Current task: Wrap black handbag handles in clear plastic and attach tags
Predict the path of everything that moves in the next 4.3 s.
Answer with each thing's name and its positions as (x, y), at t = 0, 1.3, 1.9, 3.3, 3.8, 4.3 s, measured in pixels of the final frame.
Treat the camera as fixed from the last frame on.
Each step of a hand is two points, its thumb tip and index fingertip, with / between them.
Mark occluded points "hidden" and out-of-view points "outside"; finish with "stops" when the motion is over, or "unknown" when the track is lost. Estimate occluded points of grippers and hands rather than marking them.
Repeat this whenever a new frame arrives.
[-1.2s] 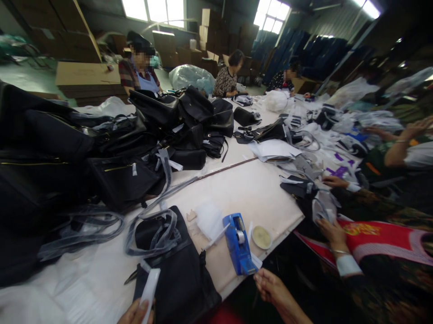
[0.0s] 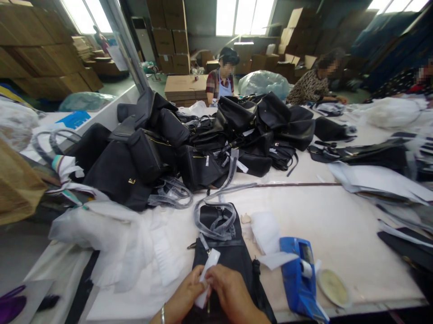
white protective wrap: (208, 275) (202, 272) (208, 269) (205, 266) stops
black strap with gold buckle: (256, 272) (256, 272) hidden (252, 258) (259, 256) (263, 257)
left hand: (212, 280)/(212, 279) (202, 259)/(207, 274) (210, 254)/(212, 281) (276, 277)/(265, 272) (266, 272)/(264, 277) (261, 267)/(248, 244)
right hand: (213, 280)/(207, 284) (208, 267)/(208, 248) (255, 272)/(250, 262) unknown

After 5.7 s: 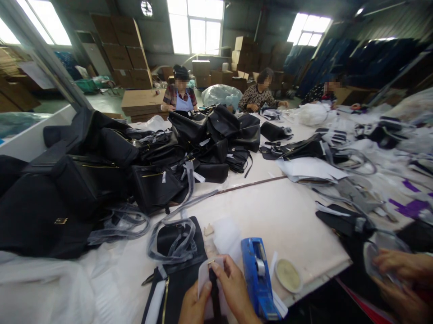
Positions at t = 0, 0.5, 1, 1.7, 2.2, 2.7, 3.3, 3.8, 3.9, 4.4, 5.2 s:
white protective wrap: (210, 275) (209, 276) (212, 274) (211, 274) (214, 276) (217, 276) (218, 276) (230, 276) (233, 274) (235, 281) (230, 291)
left hand: (214, 280)/(215, 272) (213, 281)/(212, 278) (217, 278)/(217, 273) (214, 274)/(217, 268) (218, 274)/(225, 270) (223, 278)/(226, 271) (222, 276)/(225, 273) (228, 280)/(231, 272) (229, 281)/(233, 272) (239, 277)/(236, 273) (238, 276)/(235, 280)
right hand: (216, 264)/(214, 265) (216, 263)/(215, 266) (219, 262)/(218, 265) (221, 265)/(218, 270) (218, 267)/(219, 271) (221, 263)/(227, 275) (225, 266)/(229, 277) (233, 261)/(236, 273) (238, 260)/(237, 274) (241, 270)/(239, 278) (276, 302)/(279, 313)

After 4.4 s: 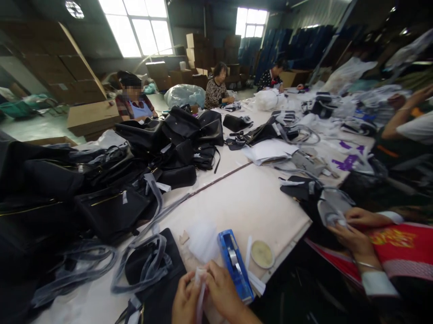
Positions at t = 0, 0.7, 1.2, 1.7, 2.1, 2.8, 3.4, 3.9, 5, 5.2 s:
white protective wrap: (200, 286) (193, 300) (194, 300) (195, 298) (194, 298) (195, 297) (195, 298) (194, 299) (188, 306) (192, 302)
left hand: (201, 281)/(203, 277) (198, 281)/(201, 284) (197, 280)/(200, 280) (199, 279)/(201, 280) (198, 277)/(200, 280) (198, 277)/(201, 280) (198, 278)/(200, 280) (198, 278)/(200, 280) (195, 281)/(197, 286) (195, 280)/(198, 286)
right hand: (205, 273)/(205, 281) (246, 288)/(249, 297) (254, 306)/(259, 319) (252, 305)/(258, 318) (253, 305)/(258, 319) (253, 302)/(260, 320) (253, 303)/(261, 323) (253, 303)/(259, 318) outside unknown

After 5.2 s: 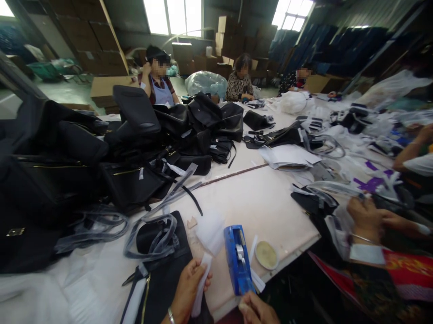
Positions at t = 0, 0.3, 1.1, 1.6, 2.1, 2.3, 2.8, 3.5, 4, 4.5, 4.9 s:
white protective wrap: (202, 282) (207, 275) (194, 273) (201, 270) (201, 282) (198, 278) (196, 277) (197, 273) (202, 275) stops
left hand: (208, 263)/(208, 269) (213, 266)/(212, 267) (197, 262)/(203, 265) (202, 262)/(205, 260) (201, 266)/(208, 269) (192, 272)/(203, 282) (194, 276)/(202, 275) (205, 275)/(204, 279) (206, 274)/(206, 284) (210, 280)/(208, 288) (209, 278)/(207, 288)

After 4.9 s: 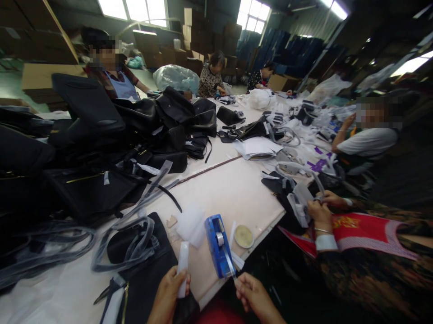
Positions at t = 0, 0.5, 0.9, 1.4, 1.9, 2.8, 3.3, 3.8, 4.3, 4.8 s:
left hand: (189, 268)/(188, 278) (191, 268)/(190, 275) (191, 266)/(191, 275) (191, 266)/(190, 275) (191, 267)/(190, 276) (186, 268)/(187, 279) (185, 270)/(187, 266) (187, 273)/(187, 271) (186, 274)/(186, 273) (186, 277)/(190, 274)
right hand: (236, 277)/(239, 289) (237, 276)/(241, 290) (236, 276)/(240, 289) (238, 276)/(241, 289) (236, 275)/(241, 290) (234, 276)/(238, 283) (220, 293)/(224, 301) (188, 288)/(187, 298) (190, 284)/(187, 292) (193, 282)/(194, 288)

